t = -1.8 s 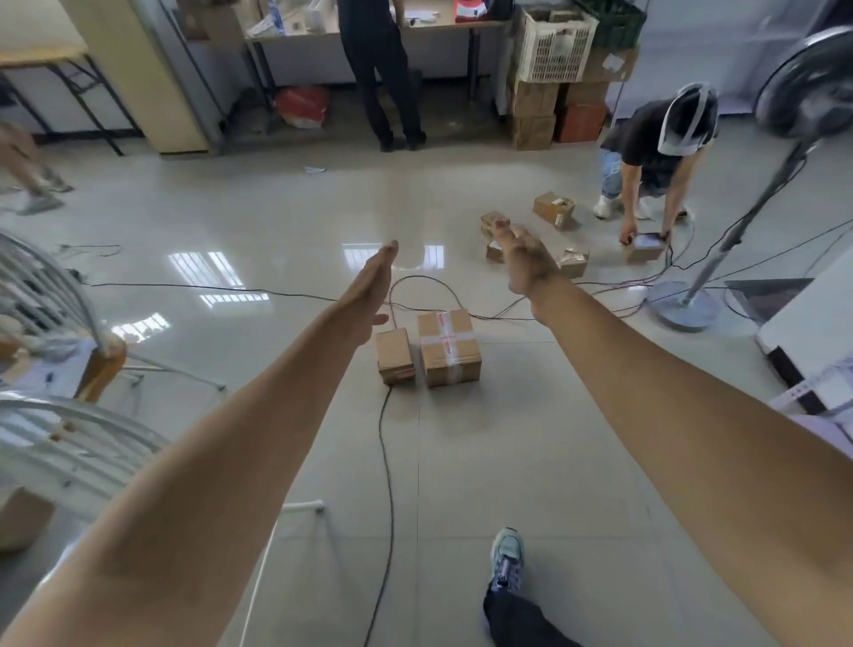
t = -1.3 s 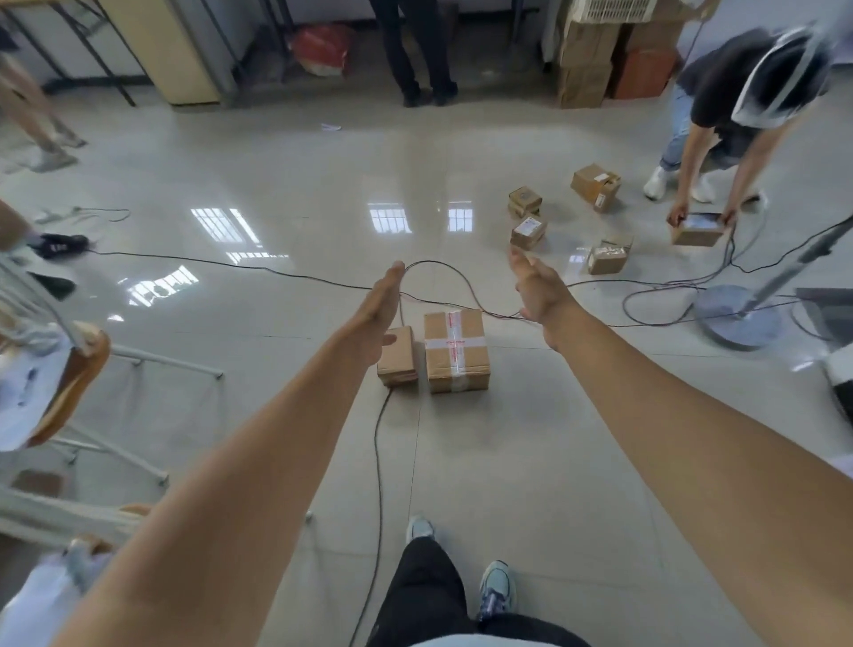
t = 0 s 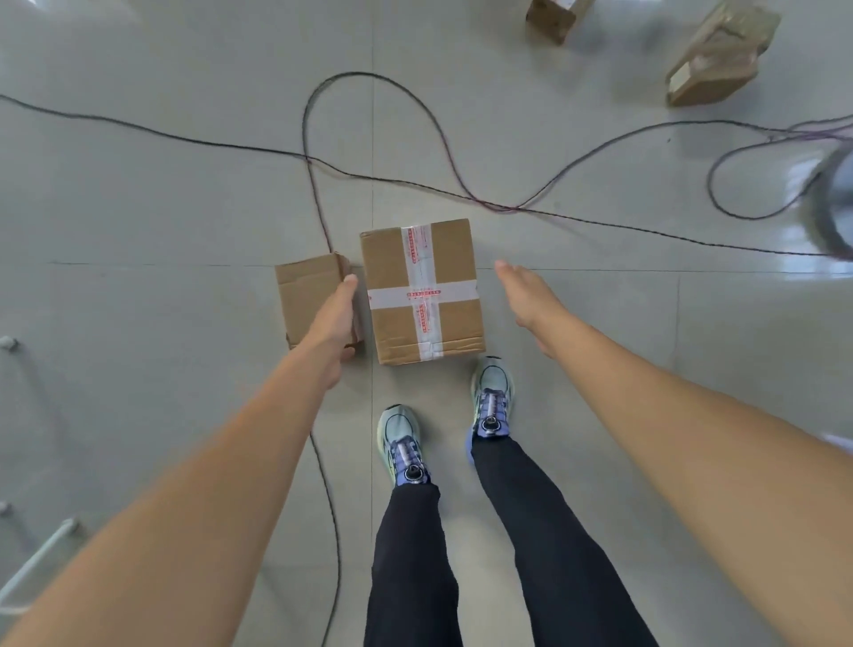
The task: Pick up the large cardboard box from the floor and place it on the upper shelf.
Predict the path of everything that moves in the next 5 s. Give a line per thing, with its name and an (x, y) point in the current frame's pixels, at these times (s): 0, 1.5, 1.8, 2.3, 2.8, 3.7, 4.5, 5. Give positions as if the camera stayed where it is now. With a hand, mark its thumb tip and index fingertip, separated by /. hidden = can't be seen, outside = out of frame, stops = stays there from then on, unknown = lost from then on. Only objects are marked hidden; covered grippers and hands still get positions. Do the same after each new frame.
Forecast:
large taped cardboard box: (422, 292) (389, 188) outside hidden hidden hidden hidden hidden
left hand: (353, 279)/(351, 291) (146, 148)/(246, 183) unknown
right hand: (505, 262)/(506, 284) (588, 53)/(490, 134) unknown

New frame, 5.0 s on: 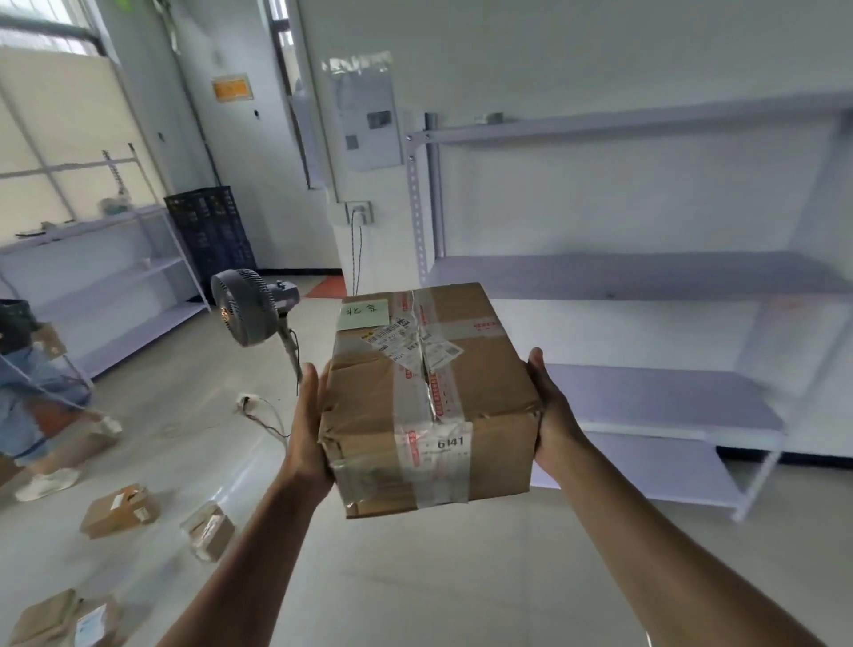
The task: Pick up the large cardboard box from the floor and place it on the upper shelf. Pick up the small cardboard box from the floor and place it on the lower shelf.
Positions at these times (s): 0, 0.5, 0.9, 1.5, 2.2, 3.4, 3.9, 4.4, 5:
large taped cardboard box: (426, 398) (621, 348) (681, 298) (764, 269) outside (810, 217) (815, 218) (824, 218) (824, 218)
left hand: (315, 373)/(365, 372) (513, 317)/(543, 330) (589, 273)/(623, 287) (662, 252)/(688, 264) (737, 222)/(749, 233) (725, 218)/(749, 223) (726, 226)/(748, 231) (713, 208)/(700, 218) (708, 204)/(685, 214)
right hand: (537, 351)/(493, 368) (729, 341)/(672, 346) (800, 306)/(742, 315) outside/(815, 286) outside (847, 217)/(808, 234) (842, 220)/(803, 237) outside/(827, 199) (778, 179)/(747, 186)

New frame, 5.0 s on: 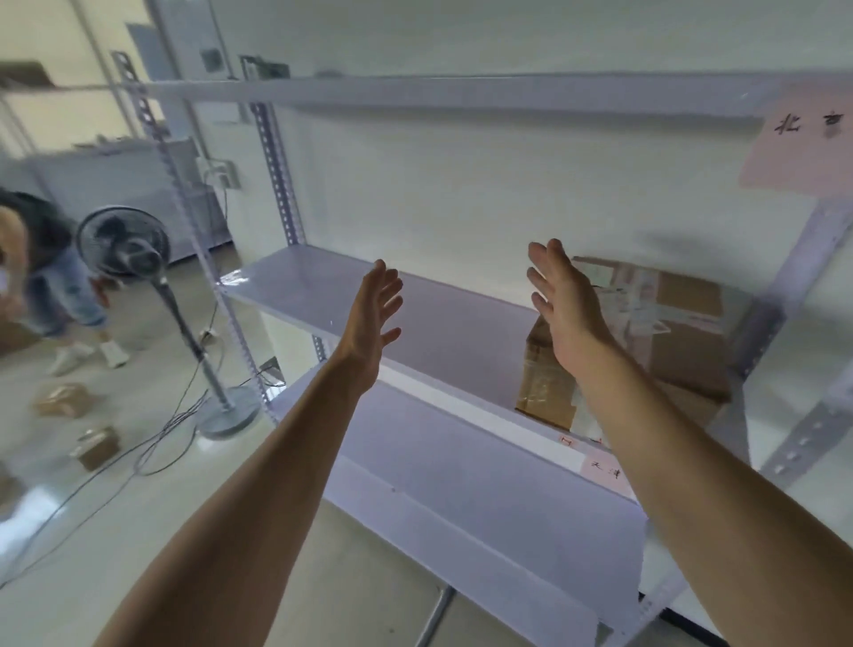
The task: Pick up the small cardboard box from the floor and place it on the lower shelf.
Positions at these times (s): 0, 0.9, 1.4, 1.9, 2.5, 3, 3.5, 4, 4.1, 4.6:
left hand: (381, 267)/(397, 272) outside outside outside outside outside outside outside outside outside
right hand: (551, 246)/(531, 246) outside outside outside outside outside outside outside outside outside

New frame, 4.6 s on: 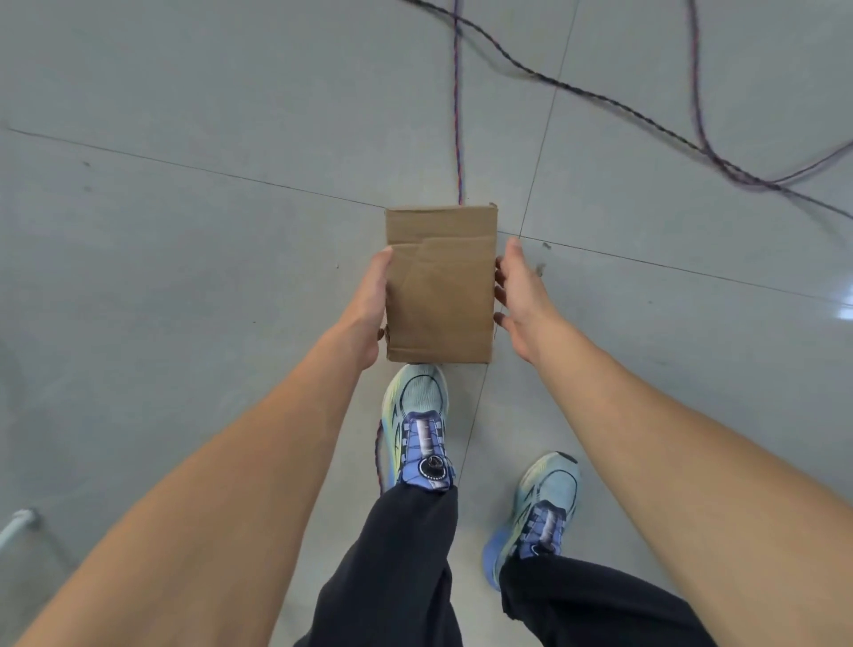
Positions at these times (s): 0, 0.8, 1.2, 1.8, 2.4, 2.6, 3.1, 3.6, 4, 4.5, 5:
small cardboard box: (440, 284) (733, 176) hidden hidden hidden hidden hidden hidden hidden hidden outside

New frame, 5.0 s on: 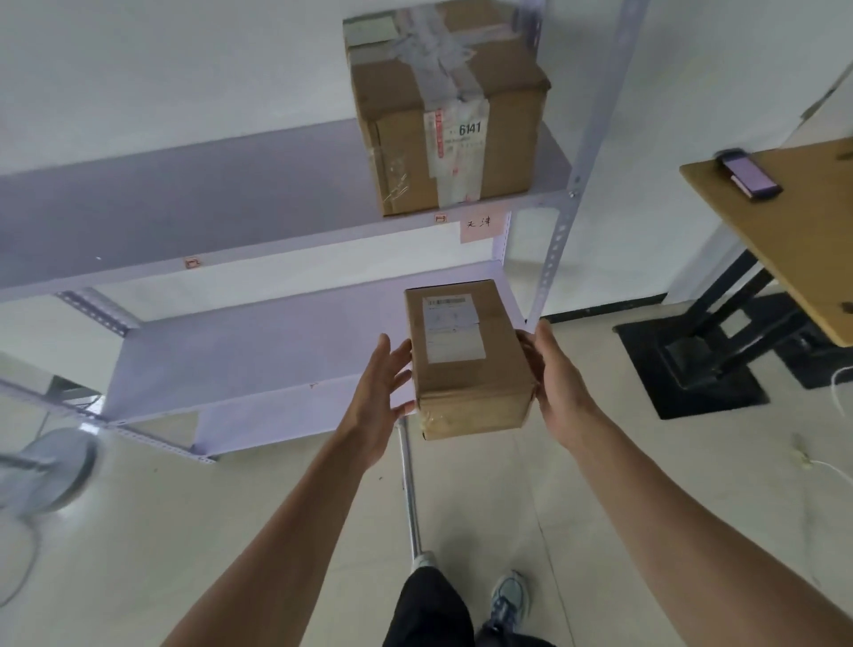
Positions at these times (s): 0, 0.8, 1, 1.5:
small cardboard box: (468, 358) (462, 295) (462, 290) (457, 298)
left hand: (390, 334)/(420, 335) (417, 285)/(430, 297) (422, 284)/(440, 287) (425, 291)/(441, 293)
right hand: (540, 323)/(500, 332) (509, 275)/(490, 290) (504, 270)/(488, 283) (496, 283)/(481, 293)

